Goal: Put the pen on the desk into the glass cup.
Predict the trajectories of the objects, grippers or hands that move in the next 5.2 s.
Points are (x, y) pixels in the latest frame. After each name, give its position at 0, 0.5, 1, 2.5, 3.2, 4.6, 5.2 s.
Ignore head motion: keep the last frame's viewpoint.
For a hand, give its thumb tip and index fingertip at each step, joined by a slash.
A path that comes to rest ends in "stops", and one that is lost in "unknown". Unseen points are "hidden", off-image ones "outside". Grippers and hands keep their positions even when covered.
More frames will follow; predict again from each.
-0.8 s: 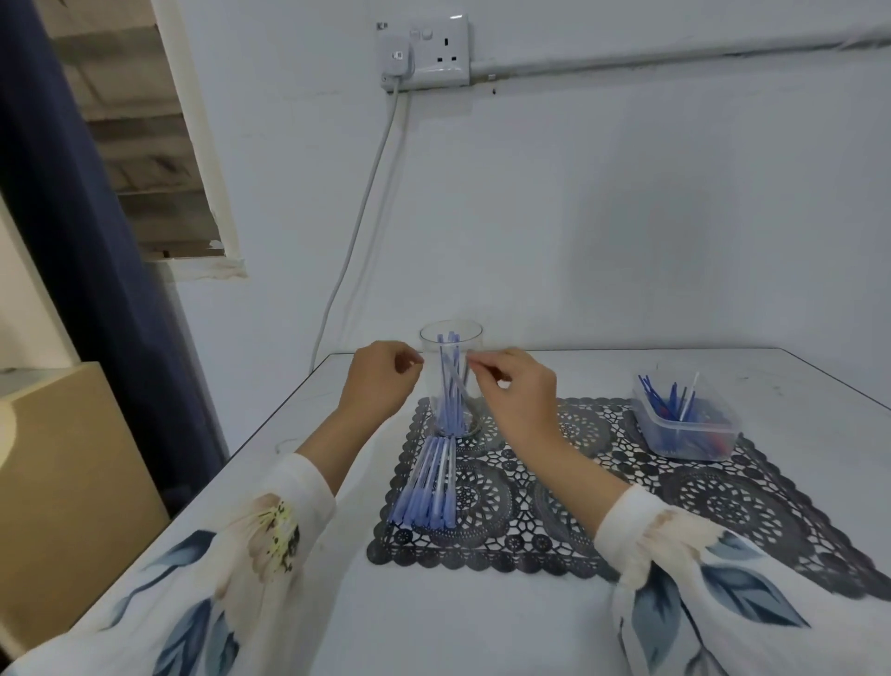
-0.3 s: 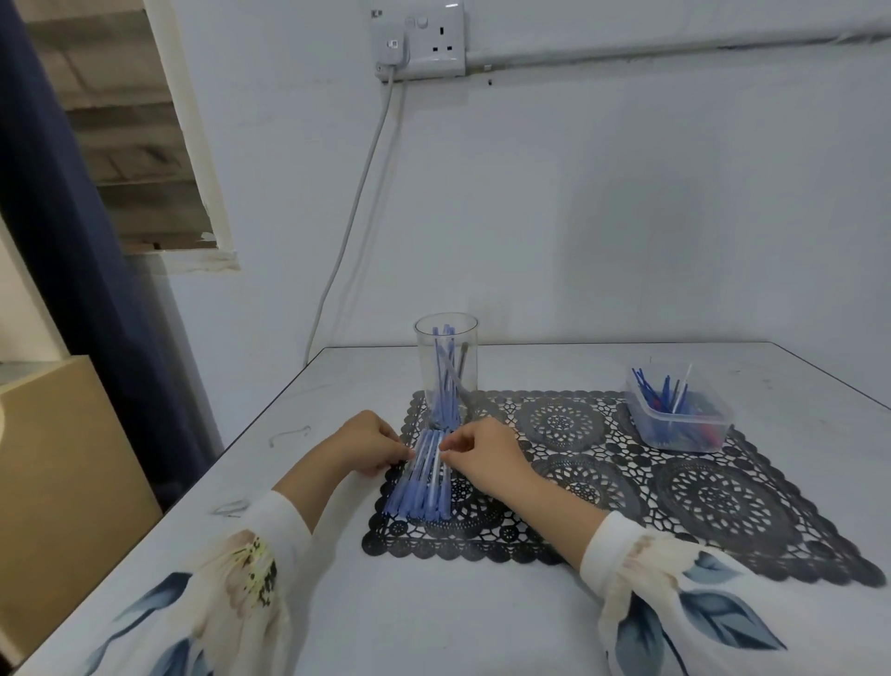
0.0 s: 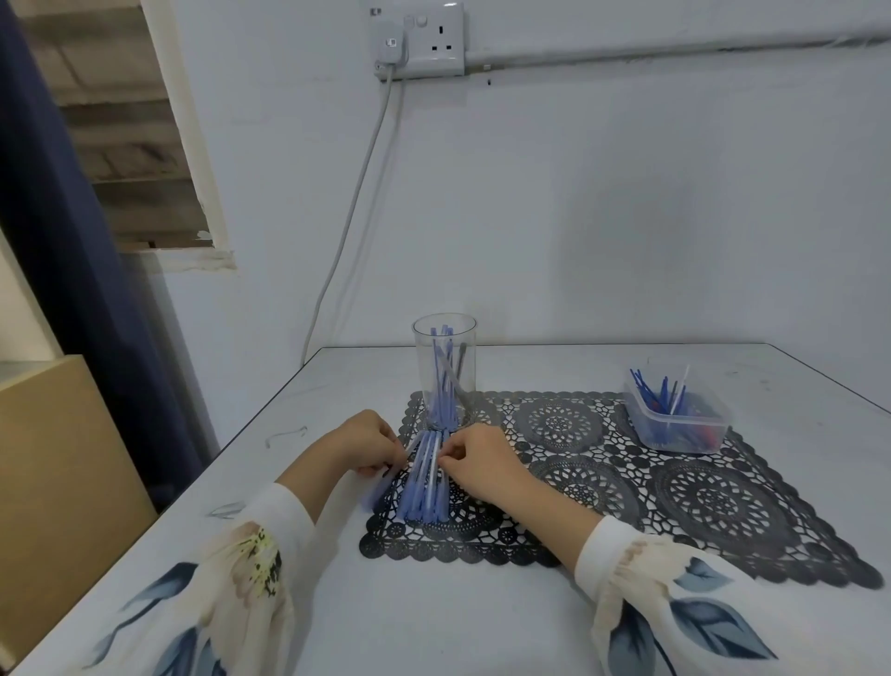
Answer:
blue pen: (391, 471) (376, 461) (383, 320) hidden hidden hidden hidden
blue pen: (444, 478) (504, 499) (472, 309) hidden hidden hidden hidden
blue pen: (414, 475) (414, 475) (414, 475) (414, 475) (398, 469) (419, 307) hidden
blue pen: (432, 478) (432, 478) (432, 478) (432, 478) (459, 475) hidden hidden
left hand: (404, 465)/(398, 461) (399, 440)/(389, 444) (384, 319)/(361, 260) (411, 438)/(403, 437) (419, 443)/(411, 445) (415, 292)/(396, 257) (399, 356)/(391, 364)
right hand: (444, 454)/(440, 459) (481, 472)/(489, 461) (473, 304)/(506, 238) (437, 420)/(425, 426) (437, 455)/(444, 419) (478, 318)/(453, 309) (453, 356)/(436, 354)

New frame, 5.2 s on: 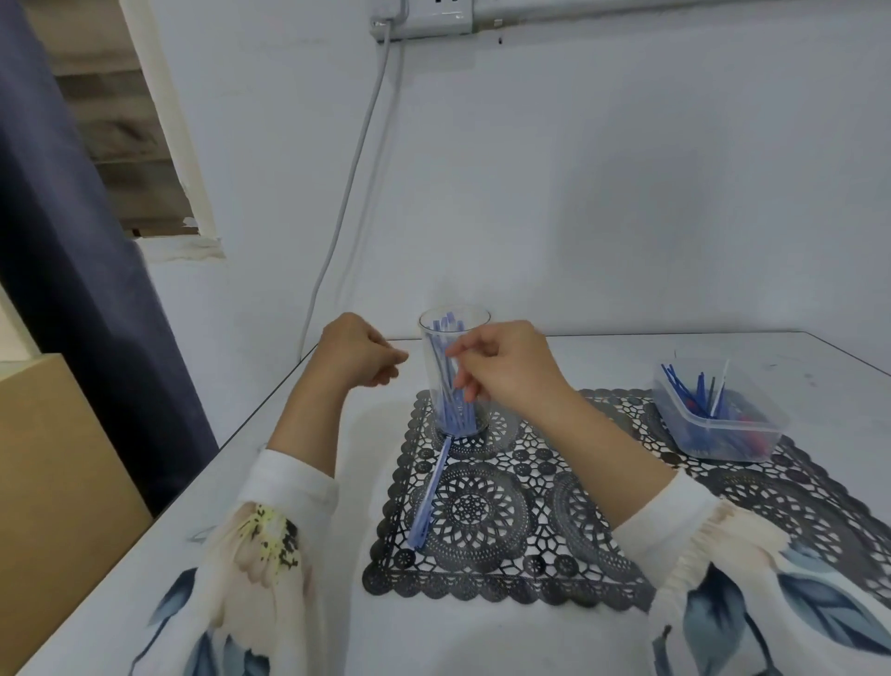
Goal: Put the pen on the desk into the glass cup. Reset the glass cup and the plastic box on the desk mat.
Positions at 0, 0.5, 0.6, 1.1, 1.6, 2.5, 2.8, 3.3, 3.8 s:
blue pen: (432, 491) (432, 491) (431, 497) (490, 487) (481, 266) hidden hidden hidden hidden
clear glass cup: (458, 372) (458, 372) (458, 372) (458, 372) (458, 372) (458, 372) (460, 374) (463, 372) (493, 378)
clear plastic box of pens: (717, 415) (717, 415) (717, 415) (717, 415) (717, 415) (717, 415) (717, 415) (706, 406) (685, 405)
left hand: (404, 354)/(395, 364) (422, 412)/(409, 394) (427, 415)/(412, 394) (428, 416)/(412, 393) (431, 412)/(413, 397) (426, 411)/(425, 410) (458, 414)/(427, 371) (497, 418)/(437, 394) (521, 432)/(459, 397)
right hand: (467, 356)/(448, 354) (425, 446)/(431, 457) (430, 454)/(439, 463) (442, 462)/(414, 442) (497, 253)/(519, 221) (518, 364)/(502, 340) (615, 411)/(623, 365) (661, 422)/(750, 377) (649, 420)/(753, 391)

